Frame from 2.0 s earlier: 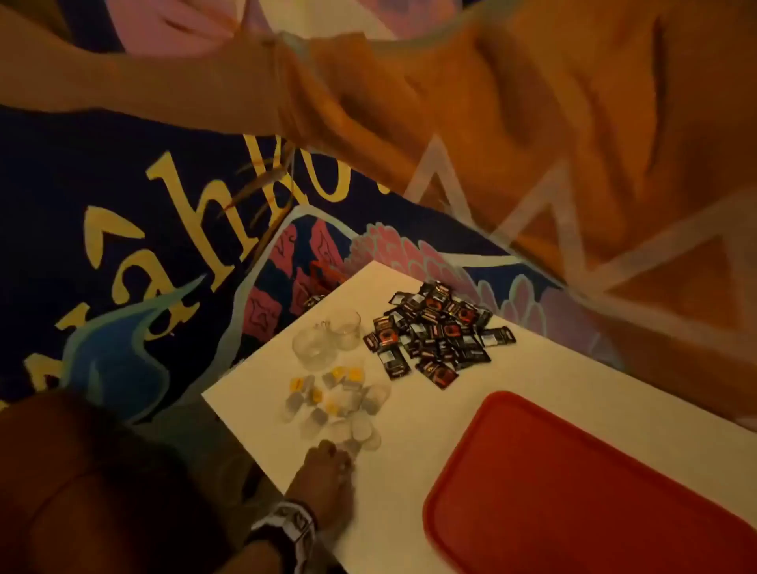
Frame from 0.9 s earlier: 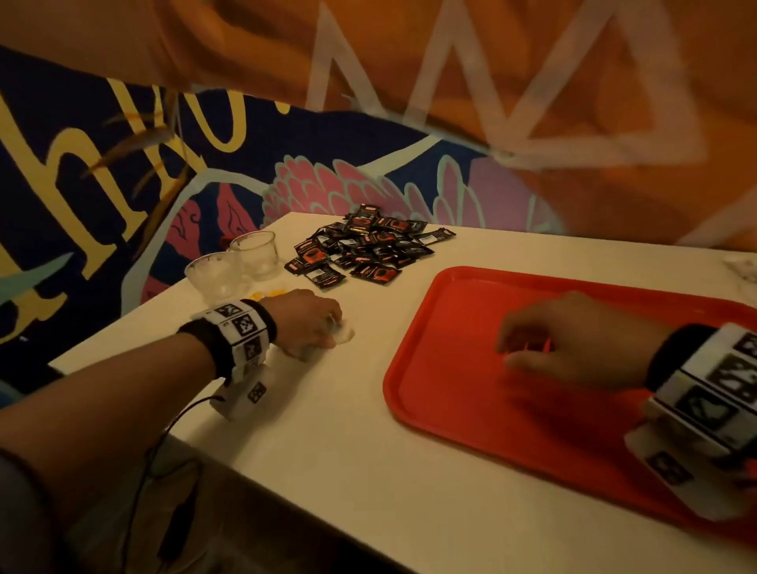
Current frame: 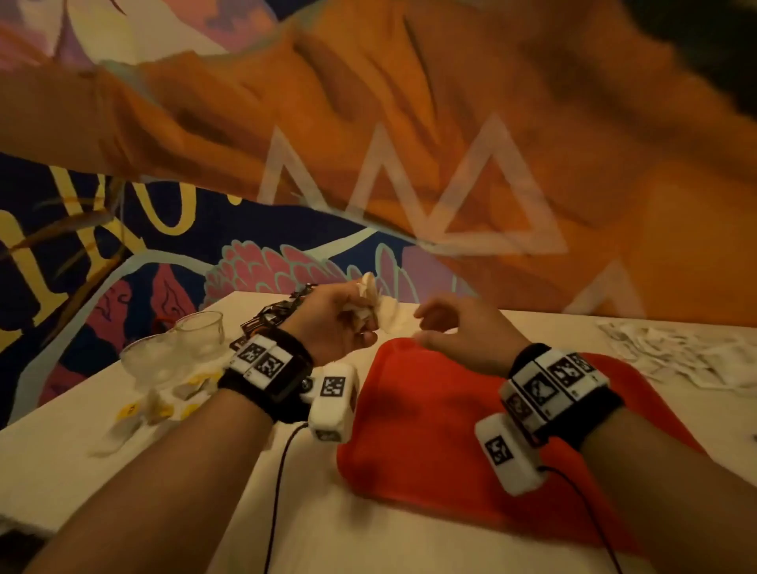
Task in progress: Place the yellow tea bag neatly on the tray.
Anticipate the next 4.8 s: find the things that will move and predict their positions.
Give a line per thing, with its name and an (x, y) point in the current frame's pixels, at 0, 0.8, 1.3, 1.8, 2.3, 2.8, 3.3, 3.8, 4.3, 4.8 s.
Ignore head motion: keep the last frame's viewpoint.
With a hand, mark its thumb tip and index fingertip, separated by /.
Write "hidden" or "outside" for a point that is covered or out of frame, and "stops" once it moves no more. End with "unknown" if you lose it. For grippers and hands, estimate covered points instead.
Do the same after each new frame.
bunch of tea bags: (365, 298) (407, 328) (416, 331) (403, 325) (380, 328) (363, 329) (364, 328) (391, 337) (411, 343) (412, 324)
white tea bag: hidden (456, 340) (452, 328) (438, 320) (430, 336) (411, 341) (407, 342) hidden hidden hidden
left hand: (371, 305)/(376, 298) (418, 298)/(419, 316) (445, 327)/(444, 328) (426, 315)/(429, 320) (387, 299)/(397, 305) (370, 301)/(379, 308) (368, 301)/(379, 310) (389, 306)/(403, 319) (408, 306)/(422, 323) (436, 326)/(436, 327)
right hand: (409, 336)/(413, 319) (465, 321)/(463, 320) (446, 320)/(451, 303) (440, 332)/(442, 323) (432, 344)/(438, 346) (404, 349)/(420, 347) (407, 345)/(424, 343) (411, 331)/(412, 328) (416, 337)/(419, 340) (442, 305)/(445, 315)

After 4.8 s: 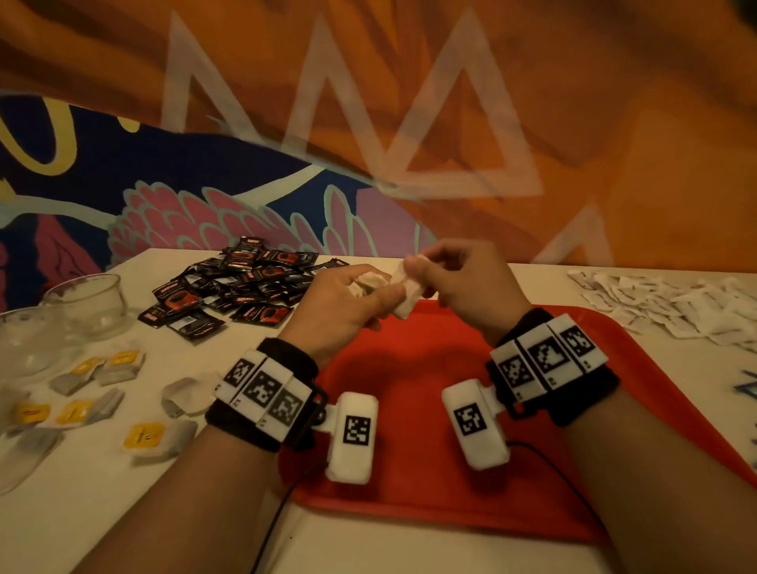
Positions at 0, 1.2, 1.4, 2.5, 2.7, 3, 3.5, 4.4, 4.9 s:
bunch of tea bags: (368, 284) (307, 269) (301, 271) (332, 295) (352, 305) (364, 318) hidden hidden hidden
white tea bag: (406, 289) (382, 289) (391, 302) (383, 312) stops
white tea bag: hidden hidden hidden hidden hidden (391, 287) (403, 271) (373, 299) (359, 309)
left hand: (400, 286)/(400, 287) (334, 256)/(336, 265) (327, 258)/(331, 264) (314, 248)/(347, 280) (342, 252)/(372, 293) (379, 284)/(391, 296) (393, 281)/(397, 287) (305, 244)/(315, 257) (297, 251)/(305, 259)
right hand: (407, 258)/(411, 270) (385, 296)/(393, 300) (387, 308)/(406, 306) (374, 296)/(378, 289) (361, 290)/(367, 289) (403, 280)/(409, 283) (398, 279)/(405, 271) (372, 302)/(381, 304) (352, 316)/(381, 306)

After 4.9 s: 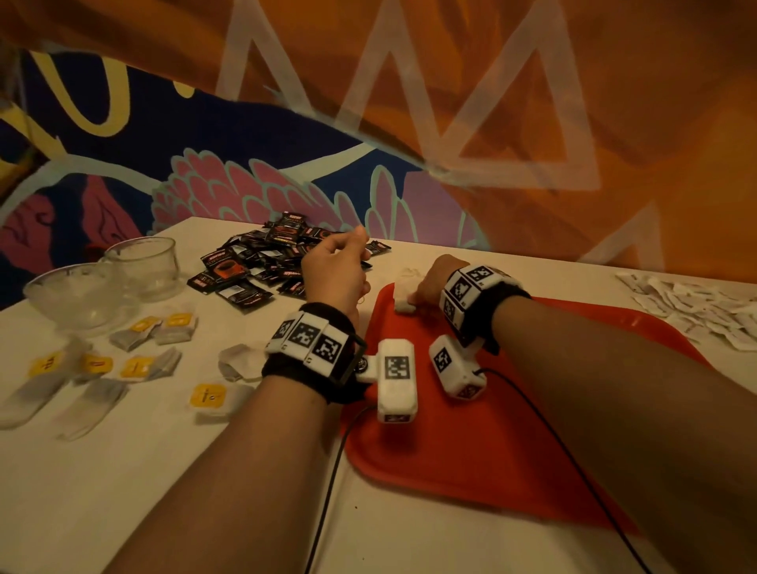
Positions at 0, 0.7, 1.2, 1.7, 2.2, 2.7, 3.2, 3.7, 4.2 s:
bunch of tea bags: hidden (370, 270) (432, 296) hidden hidden hidden hidden hidden hidden
white tea bag: hidden hidden hidden (480, 261) (478, 271) (475, 276) (450, 277) (430, 296) (428, 300)
left hand: (360, 227)/(367, 236) (357, 219)/(387, 249) (434, 233)/(450, 278) (442, 240)/(434, 266) (462, 263)/(472, 264) (470, 260)/(469, 262) (423, 240)/(426, 244) (399, 234)/(402, 240) (390, 223)/(400, 247)
right hand: (401, 298)/(431, 291) (419, 283)/(432, 287) (425, 300)/(433, 293) (471, 274)/(476, 257) (462, 280)/(469, 271) (459, 297)/(465, 265) (445, 290)/(454, 294) (431, 304)/(442, 303) (431, 297)/(445, 300)

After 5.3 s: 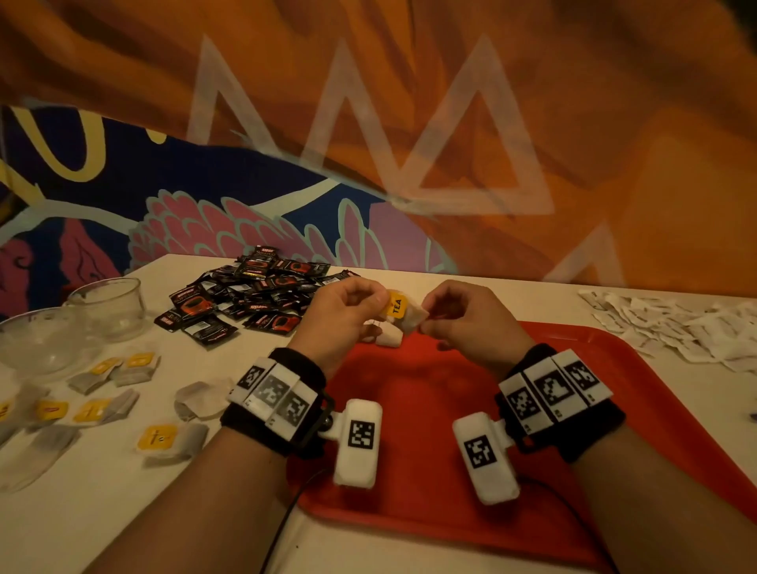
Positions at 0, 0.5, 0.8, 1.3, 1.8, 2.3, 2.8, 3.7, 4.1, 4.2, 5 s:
yellow-tagged tea bag: (403, 311) (407, 318) (413, 290) (401, 298) (368, 324) (362, 329) (361, 332) hidden hidden hidden hidden
bunch of tea bags: (202, 400) (202, 400) (202, 400) (202, 400) (202, 400) (202, 400) (202, 400) (218, 400) (223, 385) (243, 348) (379, 317)
left hand: (383, 295)/(387, 297) (399, 295)/(408, 293) (401, 279)/(401, 280) (388, 280)/(392, 280) (312, 261)/(316, 257) (311, 265)/(313, 261) (333, 274)/(335, 274) (208, 444)/(227, 386) (231, 396)/(225, 389) (254, 357)/(240, 351) (385, 297)/(406, 280)
right hand: (424, 326)/(424, 312) (404, 326)/(401, 319) (411, 295)/(411, 294) (398, 320)/(402, 319) (358, 332)/(389, 333) (357, 337)/(382, 326) (361, 331)/(383, 320) (320, 365)/(336, 356) (325, 363)/(338, 357) (331, 353)/(343, 351) (405, 299)/(409, 300)

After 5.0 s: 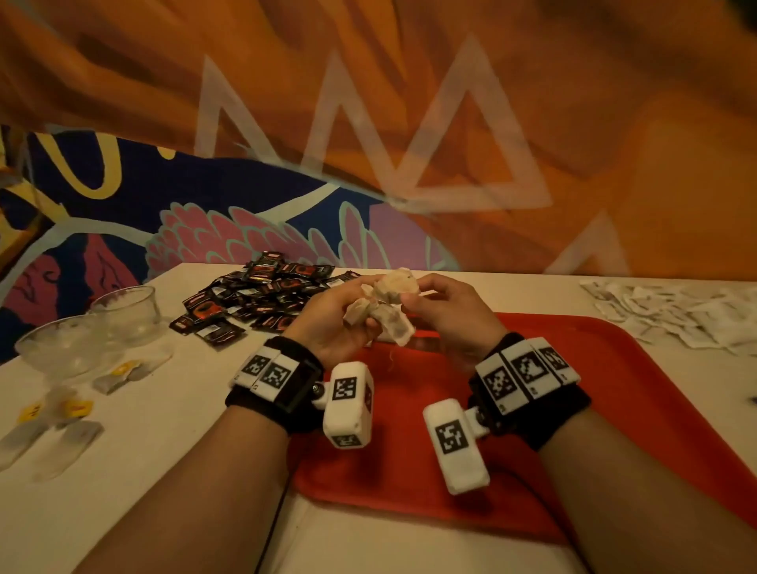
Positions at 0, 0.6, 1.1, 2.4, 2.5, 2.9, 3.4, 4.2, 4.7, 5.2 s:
yellow-tagged tea bag: (399, 285) (419, 316) (408, 312) (394, 292) (389, 291) (386, 294) (390, 290) (382, 321) (382, 328) (383, 335)
bunch of tea bags: (376, 314) (335, 305) (372, 310) (343, 289) (340, 287) (337, 287) (341, 287) (304, 284) (313, 296) (336, 315)
left hand: (378, 294)/(398, 277) (353, 300)/(354, 276) (409, 326)/(407, 301) (382, 279)/(382, 280) (377, 274)/(376, 281) (378, 277)/(373, 282) (378, 279)/(372, 281) (331, 266)/(334, 275) (329, 270)/(330, 278) (343, 284)/(349, 283)
right hand: (397, 295)/(400, 296) (408, 307)/(412, 286) (404, 293)/(405, 292) (382, 304)/(385, 300) (377, 305)/(379, 292) (376, 307)/(380, 284) (382, 298)/(386, 289) (389, 329)/(398, 335) (392, 336)/(400, 343) (385, 310)/(390, 306)

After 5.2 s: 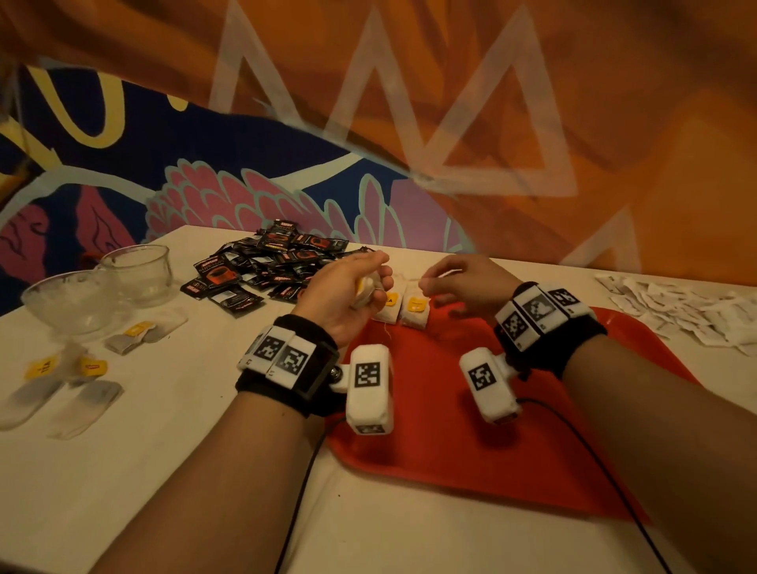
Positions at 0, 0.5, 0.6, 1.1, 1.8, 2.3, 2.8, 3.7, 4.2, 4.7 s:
yellow-tagged tea bag: hidden hidden hidden (436, 268) (440, 251) (426, 258) (401, 287) (385, 310) (390, 308) hidden
bunch of tea bags: (368, 288) (386, 285) (392, 280) (388, 276) (397, 268) (382, 261) (347, 256) (326, 256) (372, 286) (397, 297)
left hand: (382, 256)/(388, 256) (404, 265)/(414, 250) (411, 265)/(417, 249) (427, 265)/(422, 279) (440, 266)/(434, 257) (419, 250)/(421, 251) (379, 243)/(380, 247) (354, 245)/(358, 251) (366, 236)/(388, 261) (408, 239)/(425, 267)
right hand: (419, 286)/(424, 283) (413, 278)/(414, 269) (424, 264)/(420, 262) (443, 250)/(446, 256) (438, 249)/(438, 249) (431, 268)/(431, 264) (402, 301)/(410, 304) (383, 312)/(408, 301) (396, 261)/(398, 260) (409, 278)/(410, 283)

